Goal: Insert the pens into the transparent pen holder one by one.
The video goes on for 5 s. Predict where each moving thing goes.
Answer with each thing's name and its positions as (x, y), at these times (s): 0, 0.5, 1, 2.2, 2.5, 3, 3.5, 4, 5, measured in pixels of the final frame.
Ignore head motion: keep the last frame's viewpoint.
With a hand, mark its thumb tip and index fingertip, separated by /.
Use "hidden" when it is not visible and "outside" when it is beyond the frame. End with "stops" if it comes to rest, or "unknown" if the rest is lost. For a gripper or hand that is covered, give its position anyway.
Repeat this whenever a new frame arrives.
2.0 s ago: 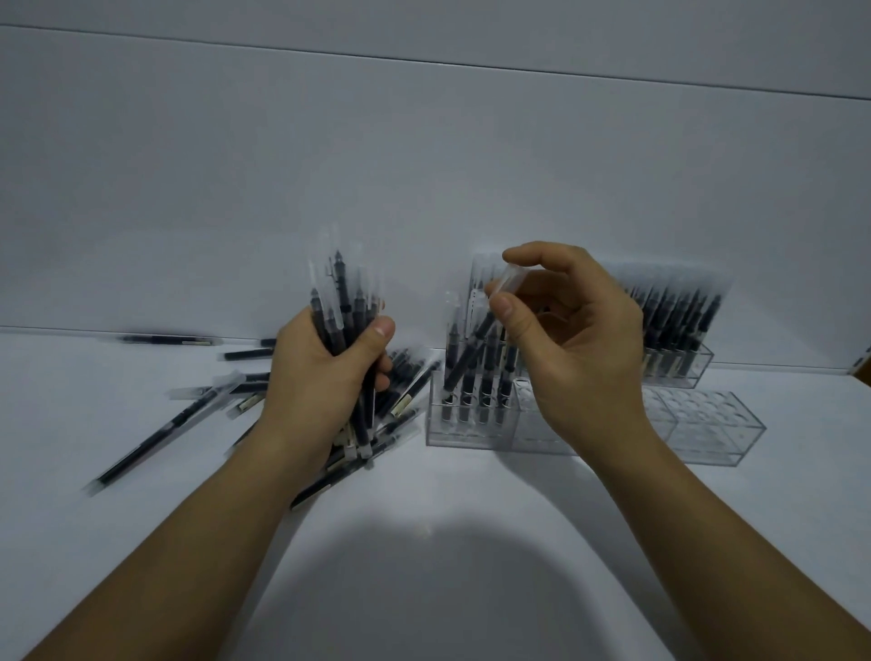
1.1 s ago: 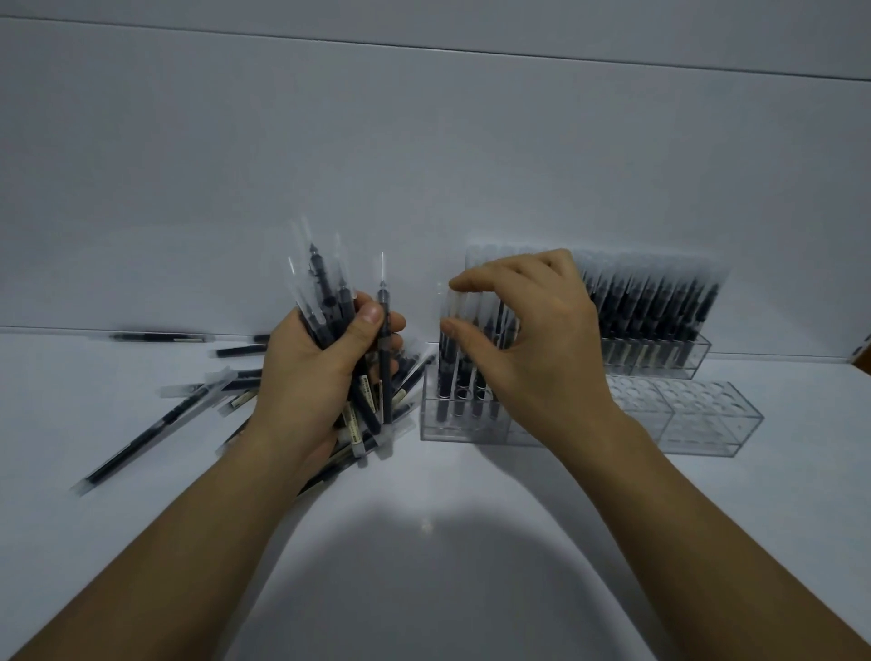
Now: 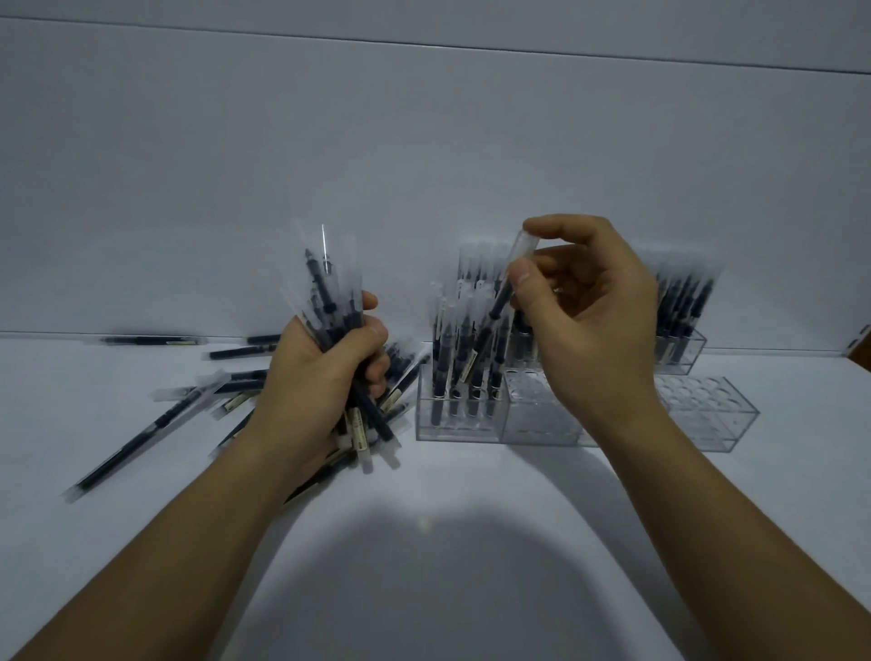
bunch of black pens: (340, 341) (339, 341) (349, 340) (340, 343) (341, 343) (342, 344) (347, 346) (362, 349) (348, 348)
black pen with clear cap: (493, 315) (472, 341) (462, 367) stops
black pen with clear cap: hidden (367, 320) (391, 327) (515, 308) (505, 316) (504, 323) (482, 367) stops
black pen with clear cap: hidden hidden hidden (383, 324) (384, 324) (387, 326) (390, 328) (419, 339) (530, 313)
left hand: (379, 330)/(380, 309) (372, 316)/(398, 326) (387, 316)/(396, 328) (383, 313)/(393, 316) (381, 311)/(391, 323) (386, 313)/(396, 320) (391, 316)/(398, 321) (412, 331)/(421, 329) (394, 316)/(413, 315)
right hand: (521, 265)/(529, 236) (483, 300)/(491, 262) (465, 319)/(472, 294) (525, 265)/(548, 223) (511, 276)/(530, 235) (506, 284)/(528, 241) (473, 316)/(494, 298) (462, 314)/(467, 286) (565, 246)/(556, 208)

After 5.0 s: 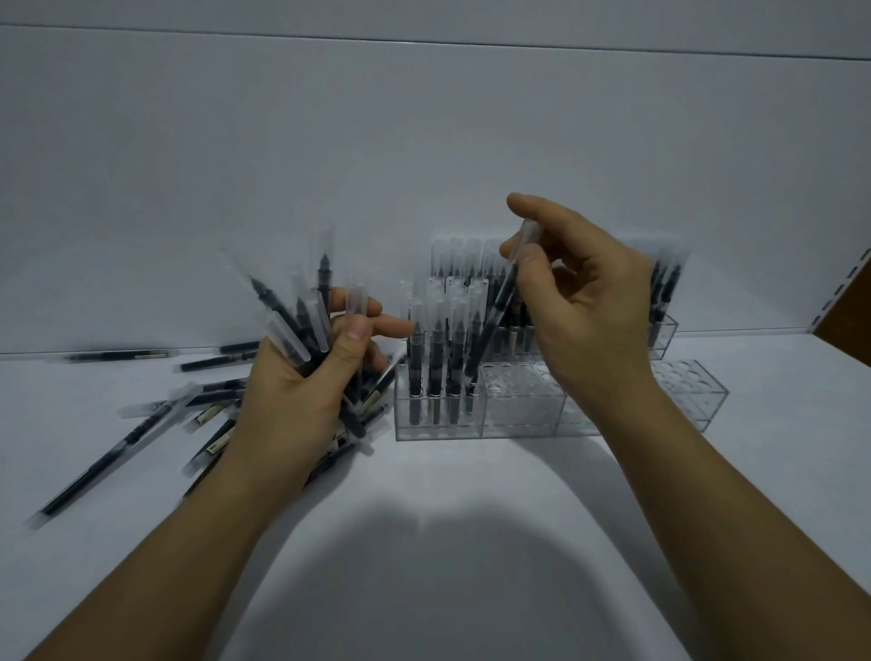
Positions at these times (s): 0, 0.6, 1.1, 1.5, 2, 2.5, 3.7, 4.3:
bunch of black pens: (316, 352) (307, 350) (321, 353) (324, 357) (329, 357) (335, 356) (399, 377) (398, 377)
black pen with clear cap: (499, 307) (497, 314) (480, 340) (477, 348) (474, 361) hidden hidden hidden
black pen with clear cap: (357, 357) (367, 366) (390, 364) (396, 367) (403, 370) (426, 375) (492, 327) (492, 339)
left hand: (362, 317)/(382, 315) (358, 314)/(373, 305) (368, 328)/(380, 319) (372, 334)/(380, 320) (376, 337)/(383, 321) (382, 330)/(394, 333) (427, 365)/(438, 384) (425, 380)/(440, 368)
right hand: (530, 238)/(519, 201) (517, 257)/(504, 219) (491, 291)/(485, 272) (488, 293)/(489, 278) (477, 308)/(480, 299) (411, 363)/(438, 337) (486, 311)/(495, 290) (485, 333)/(492, 306)

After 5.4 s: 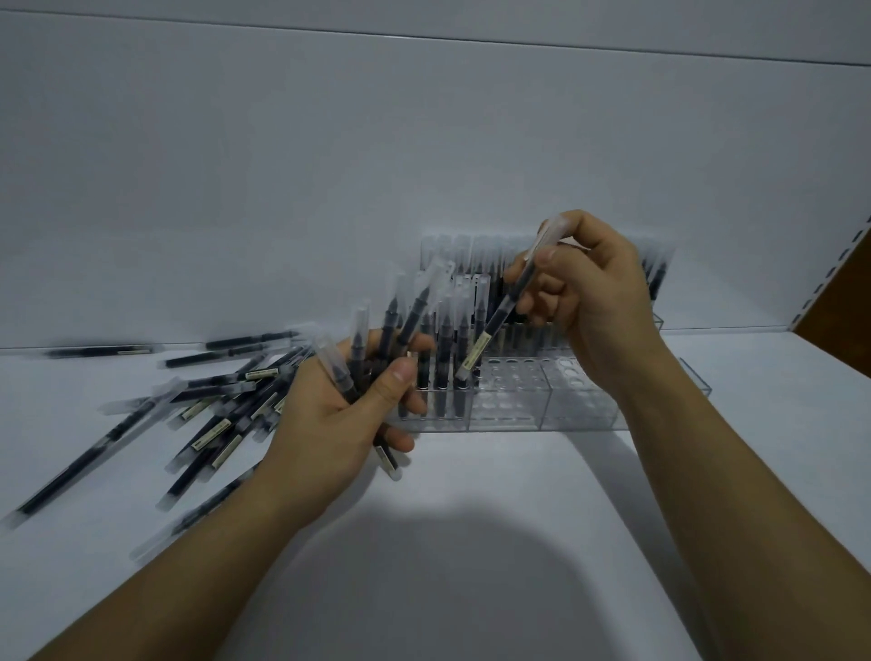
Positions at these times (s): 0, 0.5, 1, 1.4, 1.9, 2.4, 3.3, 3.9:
bunch of black pens: (372, 367) (360, 369) (364, 365) (369, 370) (374, 371) (381, 370) (394, 366) (396, 358)
black pen with clear cap: (510, 300) (504, 297) (508, 299) (489, 315) (484, 328) (483, 343) hidden hidden
black pen with clear cap: (410, 327) (414, 327) (405, 332) (405, 344) (409, 350) (422, 348) (501, 314) (487, 345)
black pen with clear cap: hidden hidden hidden hidden hidden hidden (410, 350) (432, 342)
left hand: (405, 363)/(430, 344) (389, 356)/(402, 346) (385, 350)/(404, 347) (398, 360)/(416, 351) (402, 364)/(422, 348) (412, 365)/(434, 370) (410, 378)/(404, 388) (410, 371)/(431, 366)
right hand: (534, 258)/(540, 255) (518, 260)/(529, 258) (512, 261)/(529, 258) (483, 286)/(499, 244) (480, 301)/(494, 265) (464, 283)/(474, 270) (505, 259)/(508, 228) (486, 275)/(492, 252)

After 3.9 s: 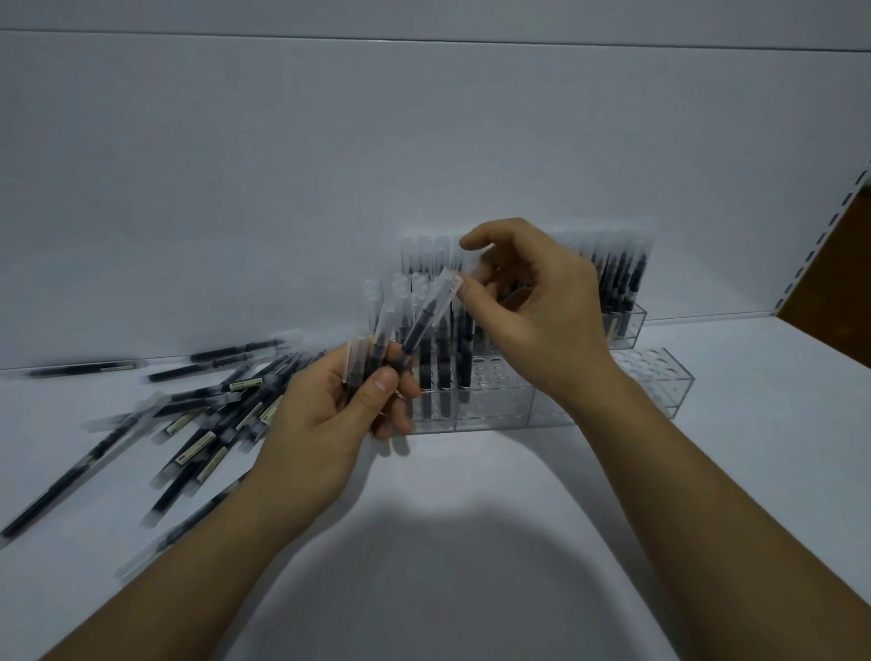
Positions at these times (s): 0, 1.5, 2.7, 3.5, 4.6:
bunch of black pens: (374, 363) (372, 368) (395, 376) (388, 368) hidden
black pen with clear cap: (411, 345) (421, 342) (489, 309) (477, 337) hidden
black pen with clear cap: (377, 356) (377, 366) (408, 373) (404, 363) (500, 303)
black pen with clear cap: (351, 393) (354, 395) (379, 390) (362, 383) (390, 380)
left hand: (389, 375)/(411, 369) (389, 370)/(413, 362) (397, 386)/(406, 376) (394, 375)/(399, 363) (397, 373)/(400, 344)
right hand: (462, 275)/(467, 252) (446, 282)/(445, 242) (494, 254)/(501, 238) (490, 281)/(472, 255) (530, 226)/(537, 216)

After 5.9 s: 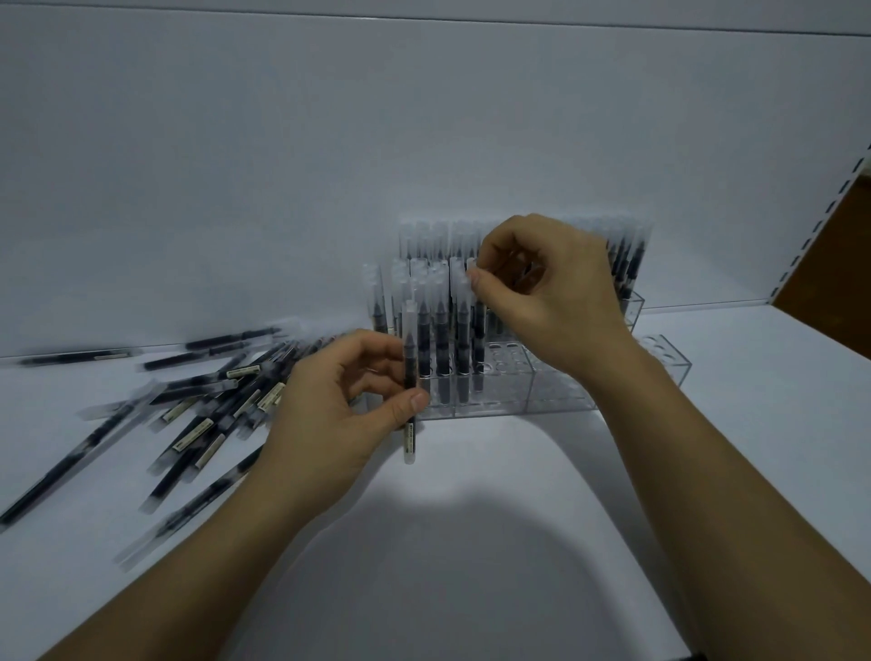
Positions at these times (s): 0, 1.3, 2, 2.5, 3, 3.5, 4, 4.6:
black pen with clear cap: (411, 382) (500, 291) (486, 314) (486, 326) (485, 331) hidden hidden hidden
handful of black pens: hidden hidden hidden hidden (162, 434) (162, 434) (145, 472) (245, 494)
left hand: (423, 402)/(413, 359) (407, 392)/(397, 343) (389, 389)/(391, 347) (393, 391)/(383, 338) (399, 399)/(401, 345) (306, 474)/(269, 401) (275, 463)/(201, 427) (292, 460)/(283, 452)
right hand: (473, 270)/(483, 273) (516, 222)/(528, 212) (489, 256)/(492, 246) (490, 264)/(499, 262) (479, 272)/(482, 276) (369, 390)/(373, 401) (353, 422)/(360, 439) (371, 438)/(352, 457)

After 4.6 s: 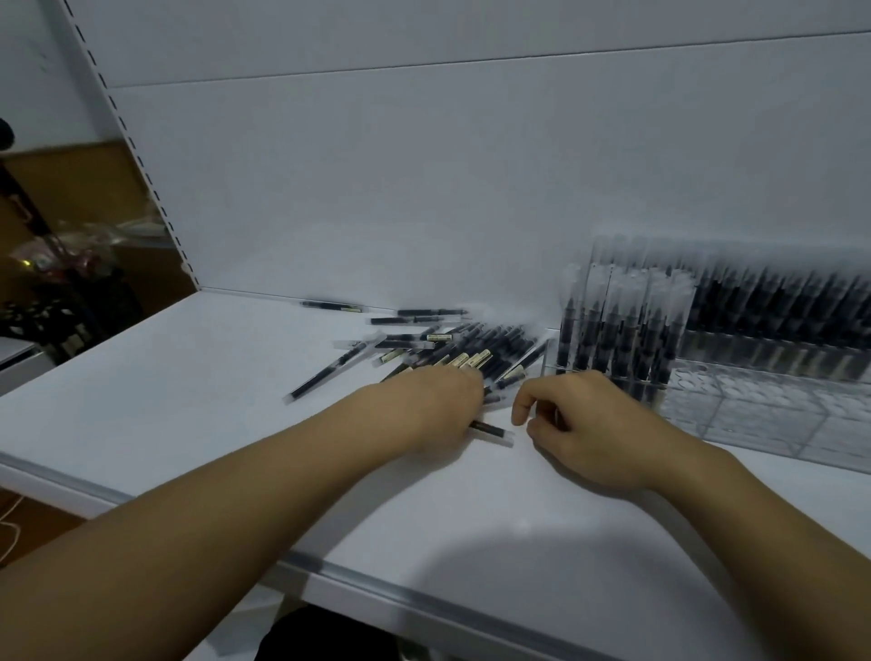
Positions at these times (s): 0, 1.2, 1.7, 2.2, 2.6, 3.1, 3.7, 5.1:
handful of black pens: (452, 414) (331, 330) (402, 330) (419, 314) (436, 314) (436, 308) (429, 321) (544, 324)
left hand: (468, 413)/(462, 404) (333, 344)/(330, 340) (405, 348)/(403, 342) (448, 341)/(411, 337) (421, 330)/(441, 323) (430, 321)/(433, 311) (418, 336)/(424, 317) (556, 367)/(575, 347)
right hand: (535, 415)/(517, 425) (522, 421)/(511, 429) (520, 419)/(508, 427) (521, 419)/(511, 427) (520, 421)/(510, 425) (520, 421)/(509, 424) (522, 424)/(512, 427) (565, 329)/(578, 313)

